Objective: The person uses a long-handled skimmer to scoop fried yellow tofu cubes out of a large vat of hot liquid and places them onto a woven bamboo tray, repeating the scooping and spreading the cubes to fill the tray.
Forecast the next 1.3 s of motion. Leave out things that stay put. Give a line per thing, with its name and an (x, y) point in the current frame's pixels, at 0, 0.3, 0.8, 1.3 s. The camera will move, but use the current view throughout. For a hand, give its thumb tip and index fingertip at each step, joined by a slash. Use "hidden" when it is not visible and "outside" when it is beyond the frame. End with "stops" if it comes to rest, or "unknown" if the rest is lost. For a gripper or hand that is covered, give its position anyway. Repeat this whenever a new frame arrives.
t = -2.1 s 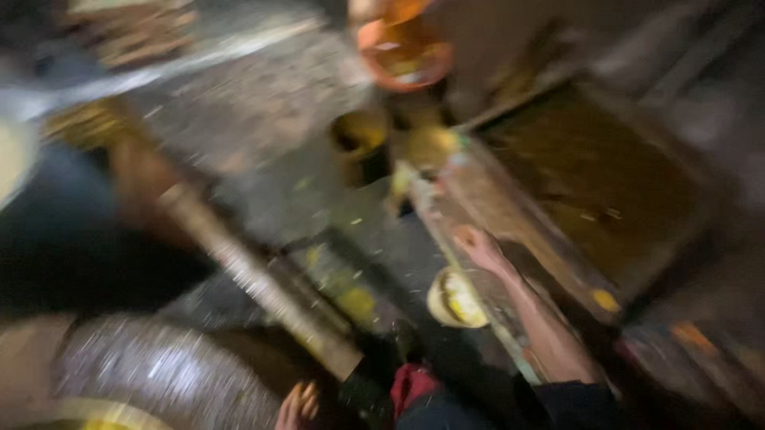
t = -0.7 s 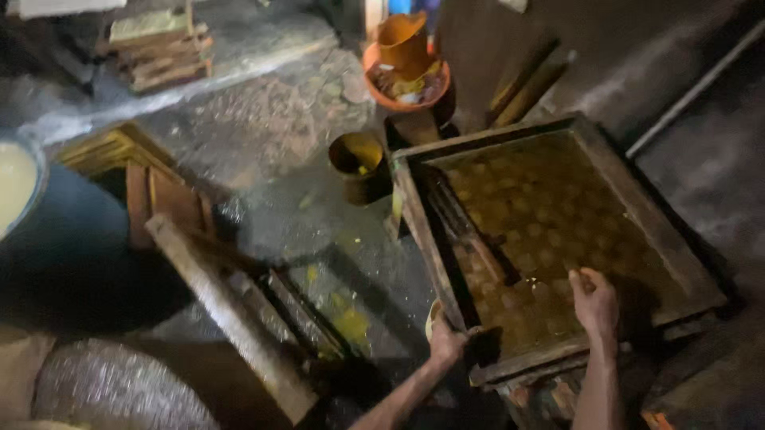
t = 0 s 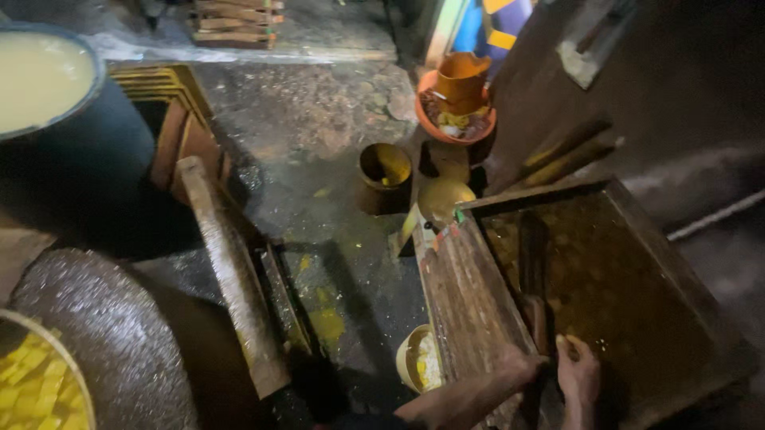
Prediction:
wood-framed woven bamboo tray: (604, 305) (587, 294) (563, 293) (573, 295)
left hand: (559, 358)/(518, 353) (538, 337)/(504, 330) (517, 342)/(484, 330) (528, 336)/(516, 345)
right hand: (560, 332)/(570, 335) (548, 309)/(556, 308) (562, 345)/(569, 349) (576, 379)/(579, 374)

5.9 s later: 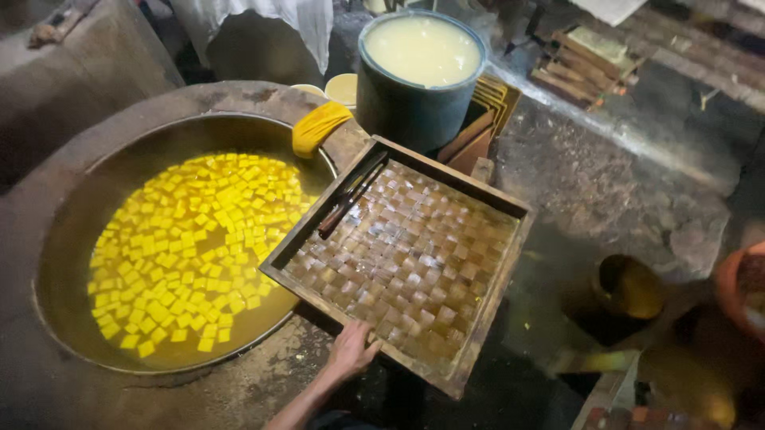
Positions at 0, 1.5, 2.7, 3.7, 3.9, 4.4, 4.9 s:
wood-framed woven bamboo tray: (400, 260) (381, 224) (413, 236) (420, 232) stops
long slotted skimmer with wooden handle: (353, 196) (353, 196) (457, 263) hidden hidden (435, 258) (287, 297)
right hand: (586, 386)/(604, 379) (318, 236)/(330, 214) (435, 288)/(447, 285) outside outside (440, 337)/(439, 335) (297, 301)/(315, 301)

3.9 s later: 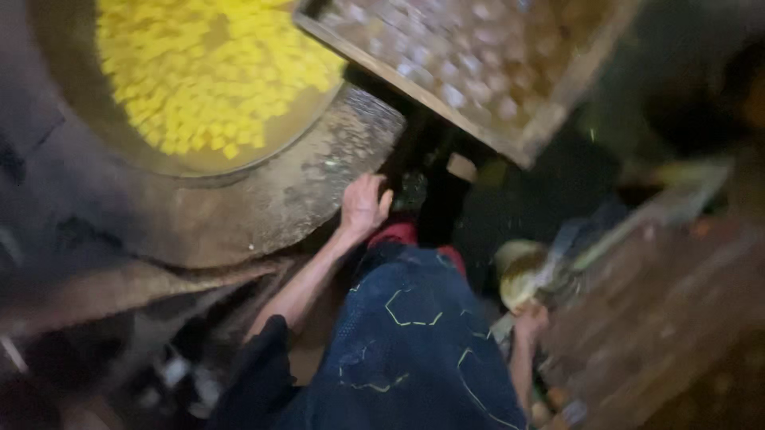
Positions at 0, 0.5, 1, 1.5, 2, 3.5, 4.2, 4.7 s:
long slotted skimmer with wooden handle: hidden (506, 30) (314, 95) (288, 100) (223, 88) outside (406, 51) (394, 67)
row of yellow tofu cubes: hidden hidden hidden hidden hidden outside (391, 34) (357, 47)
left hand: (393, 191)/(389, 177) (277, 151)/(264, 143) (266, 158)/(258, 151) (277, 167)/(274, 164) (270, 162)/(265, 159) (279, 168)/(276, 168) (262, 160)/(254, 160) (293, 141)/(289, 143)
right hand: (536, 286)/(531, 285) (497, 140)/(497, 138) (323, 98)/(345, 98) (273, 94)/(288, 92) (235, 89)/(259, 100) (230, 27)/(243, 46) (439, 86)/(447, 91) (428, 92)/(439, 85)

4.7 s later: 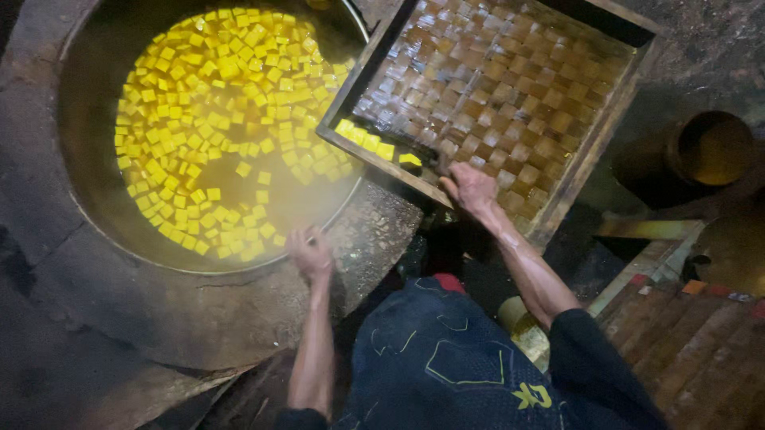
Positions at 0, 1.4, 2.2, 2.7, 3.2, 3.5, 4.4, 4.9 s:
long slotted skimmer with wooden handle: (404, 155) (467, 159) (264, 177) (222, 182) (261, 155) (264, 140) (208, 119) (272, 145)
row of yellow tofu cubes: hidden hidden hidden hidden hidden hidden (192, 111) (273, 147)
left hand: (316, 227)/(311, 228) (375, 146)/(376, 125) (258, 250)/(228, 247) (271, 254)/(252, 252) (271, 255)/(255, 253) (272, 256)/(258, 254) (270, 256)/(252, 254) (270, 259)/(259, 257)
right hand: (441, 180)/(449, 174) (498, 202)/(504, 193) (283, 187)/(303, 196) (232, 184)/(246, 183) (281, 170)/(300, 182) (276, 148)/(294, 150) (226, 136)/(240, 140) (284, 171)/(298, 180)

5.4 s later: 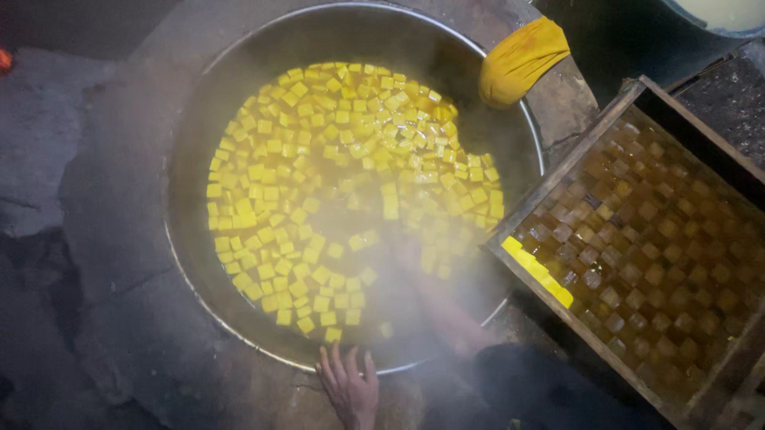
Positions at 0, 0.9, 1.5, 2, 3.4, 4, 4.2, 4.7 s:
long slotted skimmer with wooden handle: (391, 205) (369, 183) (372, 241) (366, 246) (609, 315) (674, 373) (663, 376) (522, 256)
row of yellow tofu cubes: (390, 201) (365, 177) (371, 241) (365, 247) (607, 309) (606, 336) (585, 329) (597, 334)
left hand: (368, 356)/(352, 348) (362, 353)/(348, 347) (362, 348)/(348, 344) (361, 345)/(346, 340) (400, 319)/(392, 310) (571, 307)/(584, 284) (559, 301)/(563, 290) (394, 315)/(383, 305)
right hand: (393, 242)/(401, 250) (380, 203)/(384, 210) (393, 260)/(404, 274) (383, 262)/(383, 264) (660, 377)/(662, 368) outside outside (553, 332)/(549, 322)

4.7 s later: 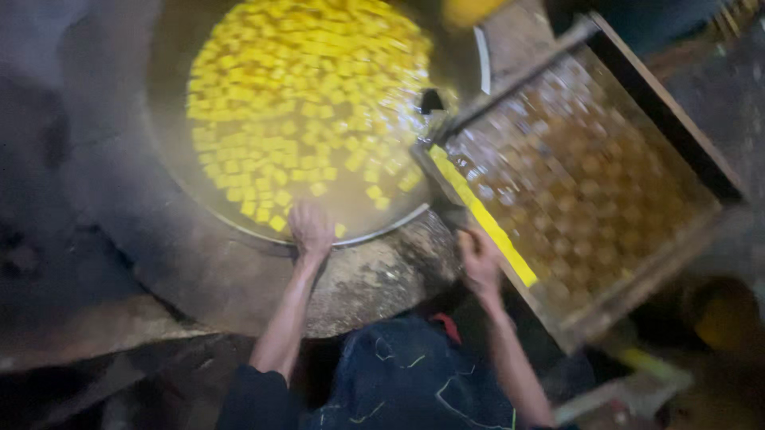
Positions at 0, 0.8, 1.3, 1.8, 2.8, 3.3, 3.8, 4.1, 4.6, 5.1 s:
long slotted skimmer with wooden handle: (447, 167) (315, 135) (373, 137) (585, 317) (633, 358) (621, 364) (629, 363) (636, 364) (508, 189) (349, 191)
small bunch of yellow tofu cubes: hidden (296, 120) (354, 117) (571, 293) (552, 313) (548, 311) (549, 303) (543, 304) (560, 297) (560, 297)
left hand: (332, 210)/(323, 200) (336, 234)/(323, 218) (330, 225)/(316, 221) (373, 228)/(371, 220) (557, 306)/(567, 306) (557, 316)/(559, 309) (577, 316)/(586, 309) (564, 289)/(571, 282) (331, 207)/(306, 192) (329, 238)/(307, 221)
right hand: (462, 236)/(464, 231) (333, 149)/(343, 152) (423, 185)/(424, 193) (623, 379)/(632, 382) (626, 418)/(631, 424) (614, 417)/(618, 422) (619, 417)/(622, 424) (624, 423)/(628, 429) (519, 262)/(516, 263) (374, 205)/(390, 208)

